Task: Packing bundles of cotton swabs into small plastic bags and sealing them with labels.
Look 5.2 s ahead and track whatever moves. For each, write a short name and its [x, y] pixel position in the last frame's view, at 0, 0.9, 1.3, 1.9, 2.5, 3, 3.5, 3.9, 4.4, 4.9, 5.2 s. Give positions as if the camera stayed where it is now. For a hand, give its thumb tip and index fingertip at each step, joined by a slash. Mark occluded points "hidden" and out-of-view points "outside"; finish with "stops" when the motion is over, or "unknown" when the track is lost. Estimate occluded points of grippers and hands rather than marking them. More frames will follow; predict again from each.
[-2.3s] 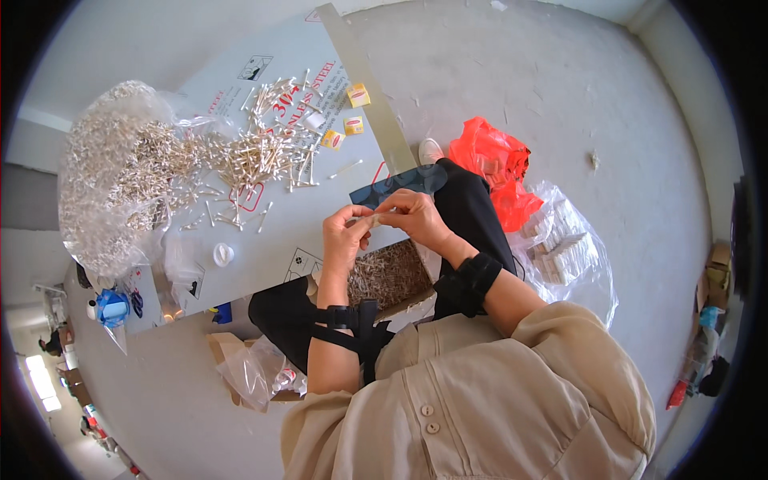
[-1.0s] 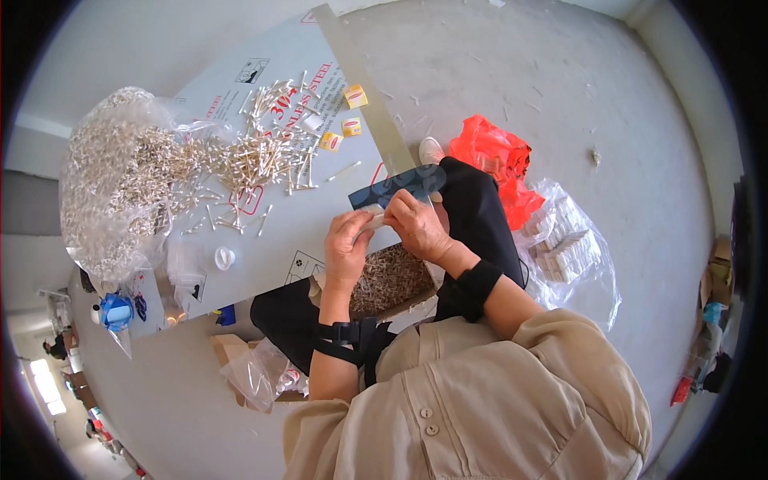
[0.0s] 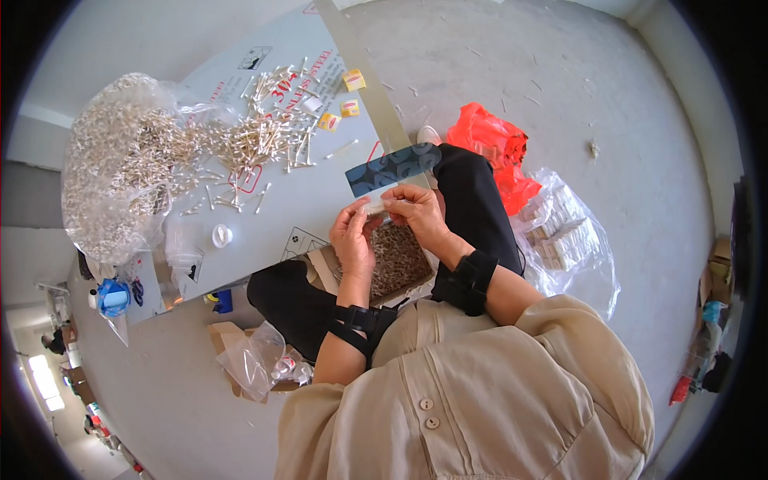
left hand: [360, 208]/[364, 201] [373, 206]/[371, 200] [364, 210]/[363, 206] [360, 209]/[361, 207] [363, 212]/[360, 212] [363, 213]/[360, 212] [363, 212]/[361, 209] [369, 205]/[368, 203] [366, 207]/[363, 208] [374, 214]/[348, 186] [399, 220]/[374, 185]
right hand: [386, 202]/[383, 198] [381, 209]/[383, 202] [387, 203]/[387, 199] [385, 205]/[387, 200] [376, 206]/[378, 202] [402, 198]/[405, 194] [393, 195]/[393, 191] [395, 199]/[396, 194] [408, 172]/[398, 212] [383, 210]/[375, 200] [380, 219]/[372, 203]

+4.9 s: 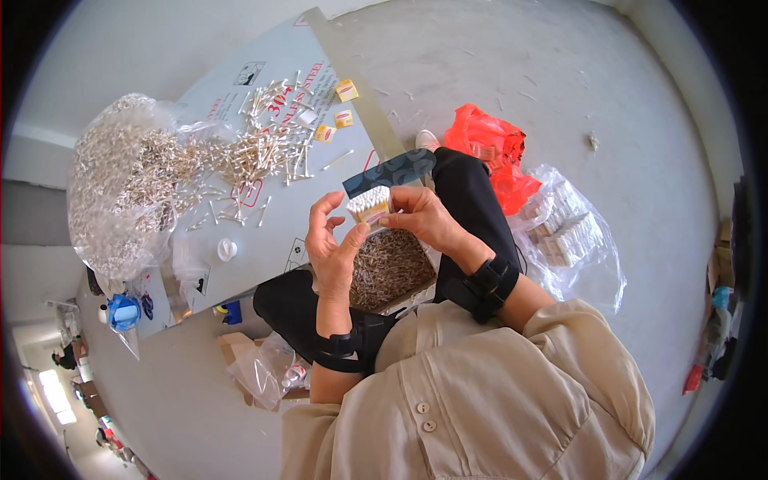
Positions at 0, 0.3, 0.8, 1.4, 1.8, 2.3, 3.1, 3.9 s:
small clear bag of cotton swabs with a yellow label: [370, 206] [363, 222] [365, 228] [366, 231] [372, 216] [395, 228] [394, 221] [375, 208]
left hand: [367, 224]/[342, 197] [392, 228]/[366, 195] [396, 229]/[375, 207] [395, 235]/[376, 213] [380, 227]/[362, 207] [387, 236]/[398, 207] [407, 236]/[379, 196] [373, 216]/[369, 194]
right hand: [378, 219]/[370, 209] [375, 227]/[366, 212] [375, 230]/[363, 215] [376, 235]/[365, 215] [382, 230]/[379, 214] [393, 205]/[387, 201] [400, 235]/[400, 208] [387, 213]/[384, 199]

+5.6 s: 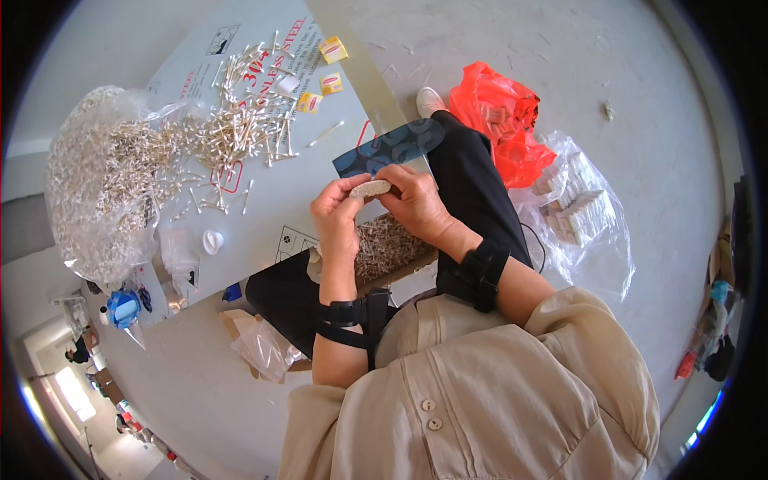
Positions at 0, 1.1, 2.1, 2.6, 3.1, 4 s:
small clear bag of cotton swabs with a yellow label: [370, 190] [367, 210] [371, 268] [387, 224] [377, 257] [375, 275]
left hand: [359, 195]/[363, 179] [381, 220]/[364, 192] [337, 280]/[347, 248] [355, 269]/[339, 233] [391, 276]/[373, 255] [405, 290]/[377, 264]
right hand: [384, 192]/[381, 182] [378, 214]/[375, 195] [386, 265]/[383, 250] [392, 206]/[393, 209] [384, 231]/[379, 234] [386, 276]/[377, 256]

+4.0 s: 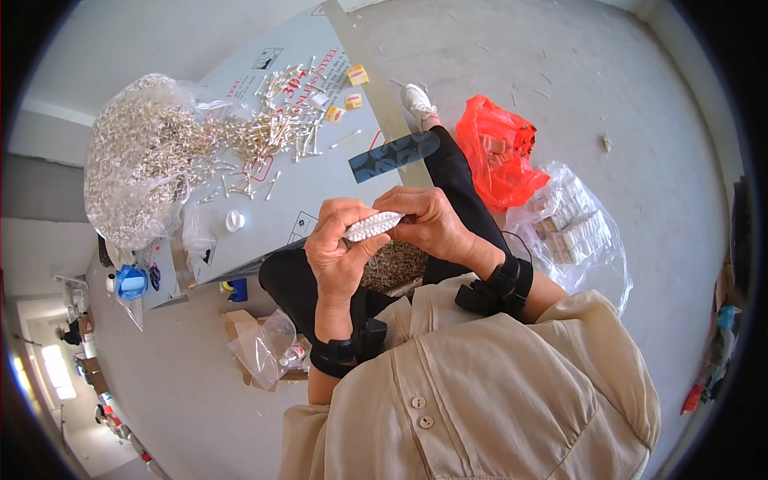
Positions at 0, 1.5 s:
left hand: [395, 237]/[374, 213] [230, 234]/[230, 236]
right hand: [381, 235]/[375, 215] [428, 190]/[423, 192]

